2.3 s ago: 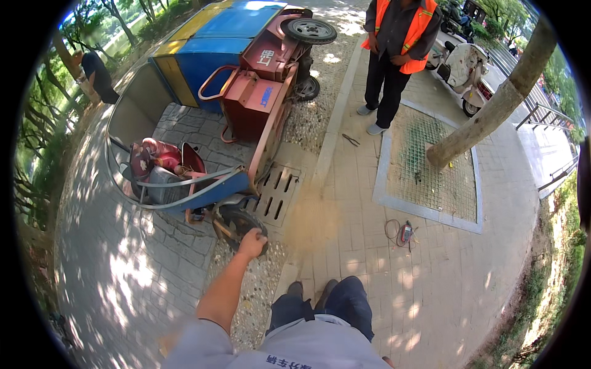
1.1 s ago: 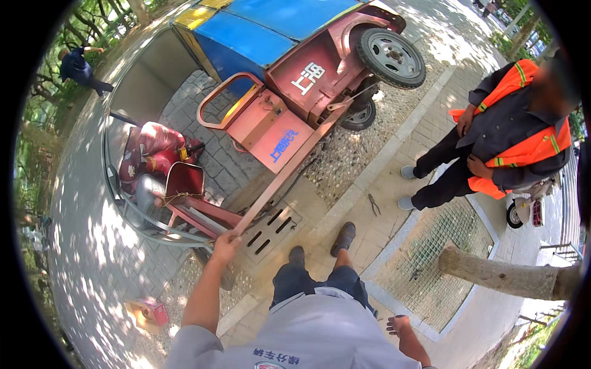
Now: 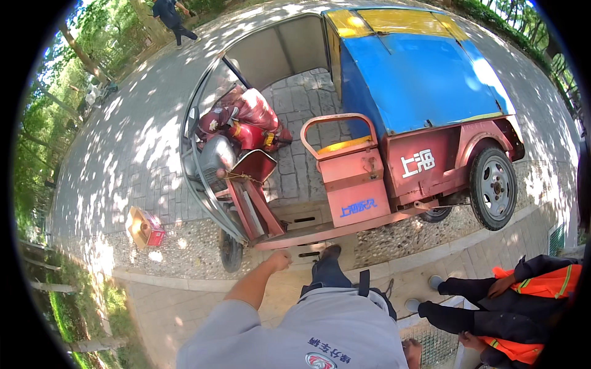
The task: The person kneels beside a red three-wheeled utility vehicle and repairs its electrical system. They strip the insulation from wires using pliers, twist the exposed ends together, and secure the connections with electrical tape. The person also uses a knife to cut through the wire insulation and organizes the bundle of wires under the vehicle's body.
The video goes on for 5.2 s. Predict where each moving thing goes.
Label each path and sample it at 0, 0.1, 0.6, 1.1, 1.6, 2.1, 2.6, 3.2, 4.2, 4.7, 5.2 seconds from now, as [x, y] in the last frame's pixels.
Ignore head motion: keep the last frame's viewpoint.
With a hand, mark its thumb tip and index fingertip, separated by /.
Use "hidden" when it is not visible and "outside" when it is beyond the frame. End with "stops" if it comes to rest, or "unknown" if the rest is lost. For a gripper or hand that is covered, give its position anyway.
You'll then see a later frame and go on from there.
strip of black electrical tape: [368, 361] [368, 361] [368, 361] [368, 361] [368, 361] [368, 361] [368, 361] [368, 361] [368, 361] [464, 319] [462, 337]
left hand: [292, 262]/[289, 262] [287, 251]/[285, 250] [278, 258]/[281, 257] [270, 249]/[271, 249] [272, 233]/[272, 234] [260, 290]/[260, 287] [244, 295]/[246, 291] [255, 298]/[256, 297] [291, 302]/[291, 296] [401, 311]/[405, 304] [462, 332]/[465, 318]
right hand: [404, 345]/[406, 338] [392, 346]/[393, 345] [391, 344]/[393, 342] [361, 364]/[361, 363] [291, 363]/[286, 361] outside outside outside [449, 333]/[446, 328] [464, 325]/[464, 323] [457, 347]/[456, 342]

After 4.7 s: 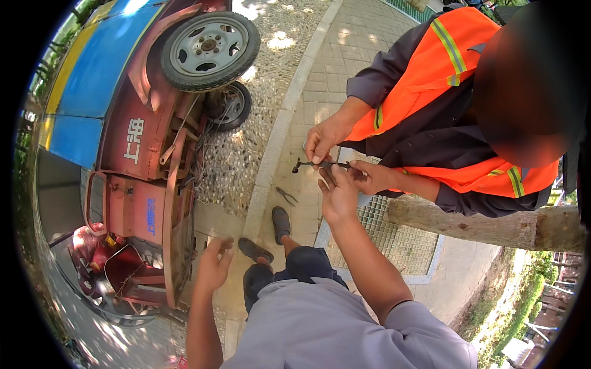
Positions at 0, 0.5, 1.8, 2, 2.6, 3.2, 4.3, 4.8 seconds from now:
strip of black electrical tape: [323, 164] [270, 236] [235, 249] [232, 247] [212, 263] [203, 236] [218, 235] [206, 254]
left hand: [230, 252]/[229, 240] [245, 240]/[247, 210] [224, 256]/[216, 231] [222, 255]/[215, 231] [189, 232]/[178, 223] [149, 216]/[129, 196] [201, 254]/[207, 259] [192, 258]/[195, 269]
right hand: [334, 168]/[332, 166] [277, 256]/[268, 251] [244, 271]/[246, 267] [242, 272]/[244, 268] [247, 294]/[250, 301] [240, 289]/[252, 285] [235, 241]/[234, 220] [223, 260]/[209, 246]

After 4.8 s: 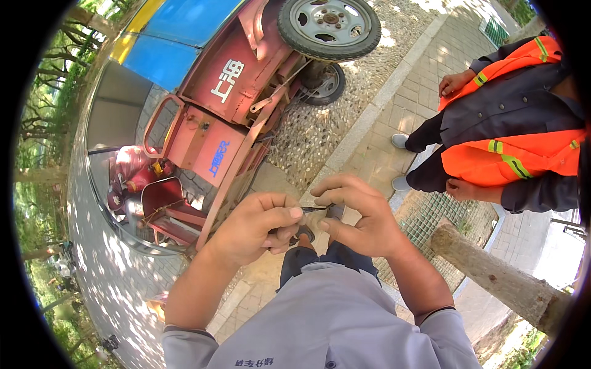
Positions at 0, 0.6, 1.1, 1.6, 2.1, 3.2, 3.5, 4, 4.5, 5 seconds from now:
strip of black electrical tape: [315, 209] [311, 213] [275, 229] [339, 203] hidden [290, 148] stops
left hand: [298, 209]/[296, 221] [301, 221]/[303, 209] [278, 229]/[279, 228] [339, 200]/[340, 196] [325, 198]/[326, 192] [292, 151]/[286, 138] [288, 151]/[282, 142] [290, 154]/[285, 146] [276, 154]/[271, 149] [285, 156]/[284, 148]
right hand: [326, 222]/[323, 203] [322, 216]/[323, 213] [386, 175]/[387, 177] [345, 227]/[333, 205] [394, 241]/[400, 237] [294, 140]/[287, 142] [291, 141]/[285, 142] [293, 148]/[290, 148] [289, 147]/[288, 147] [291, 144]/[288, 145]

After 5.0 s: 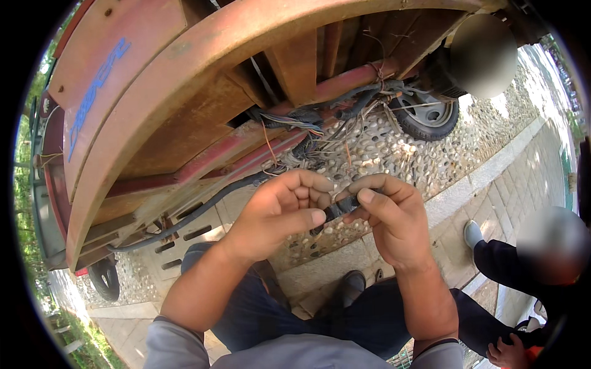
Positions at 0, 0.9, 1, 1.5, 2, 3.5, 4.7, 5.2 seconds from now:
strip of black electrical tape: [339, 208] [322, 222] [321, 222] [313, 173] [294, 168] [283, 171] [280, 171] [261, 176]
black-sheathed wire bundle: [288, 163] [288, 163] [288, 163] [286, 161] [284, 179] [274, 182] [274, 183] [262, 188]
left hand: [323, 222]/[331, 186] [303, 227]/[307, 196] [302, 227]/[307, 197] [280, 171]/[272, 156] [275, 172]/[277, 168] [276, 178]/[280, 174] [275, 176]/[274, 167] [275, 180]/[279, 169]
right hand: [365, 191]/[351, 188] [325, 233]/[321, 215] [323, 232]/[321, 219] [317, 177]/[316, 171] [304, 169]/[299, 157] [292, 171]/[291, 160] [288, 176]/[289, 170] [276, 184]/[281, 174]

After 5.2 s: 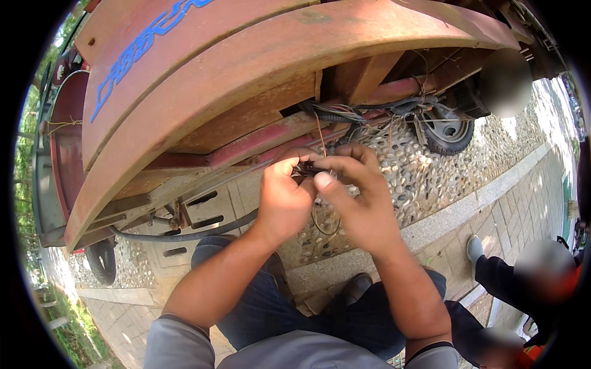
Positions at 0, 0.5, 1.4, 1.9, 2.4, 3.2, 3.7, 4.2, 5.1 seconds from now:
strip of black electrical tape: [307, 169] [318, 170] [310, 150] [330, 171] [336, 166] [293, 171] [296, 168] [315, 172] [332, 163]
black-sheathed wire bundle: [313, 180] [313, 186] [311, 182] [325, 184] [328, 178] [322, 180] [320, 183] [313, 185] [327, 178]
left hand: [320, 174]/[325, 164] [315, 169]/[324, 163] [297, 159]/[297, 151] [328, 173]/[328, 163] [325, 171]/[327, 161] [317, 162]/[320, 166] [320, 159]/[323, 157] [303, 165]/[298, 160] [326, 170]/[328, 158]
right hand: [326, 178]/[330, 169] [329, 173]/[338, 167] [328, 164]/[337, 171] [343, 176]/[339, 164] [347, 175]/[349, 176] [339, 171]/[336, 173] [324, 163]/[336, 174] [331, 160]/[335, 163] [343, 179]/[338, 159]

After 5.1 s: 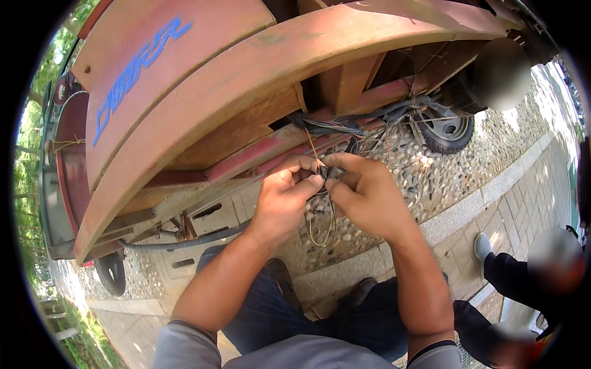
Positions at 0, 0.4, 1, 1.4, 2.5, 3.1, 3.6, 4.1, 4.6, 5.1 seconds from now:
strip of black electrical tape: [324, 173] [330, 176] [326, 172] [334, 194] [304, 168] [327, 171] [323, 172] [324, 177] [324, 180] [318, 181]
black-sheathed wire bundle: [320, 187] [320, 186] [318, 188] [321, 188] [309, 190] [323, 187] [320, 185] [318, 187] stops
left hand: [319, 179]/[321, 167] [318, 179]/[321, 168] [314, 179]/[319, 168] [319, 182]/[320, 168] [302, 171]/[296, 162] [317, 180]/[322, 169] [314, 171]/[321, 166] [315, 172]/[321, 167] [315, 170]/[321, 168] [304, 178]/[308, 168]
right hand: [335, 187]/[331, 167] [339, 188]/[336, 179] [338, 179]/[335, 169] [335, 184]/[338, 193] [320, 166]/[326, 176] [339, 171]/[325, 155] [336, 180]/[330, 177] [336, 186]/[334, 171] [337, 196]/[343, 194] [331, 203]/[336, 198]

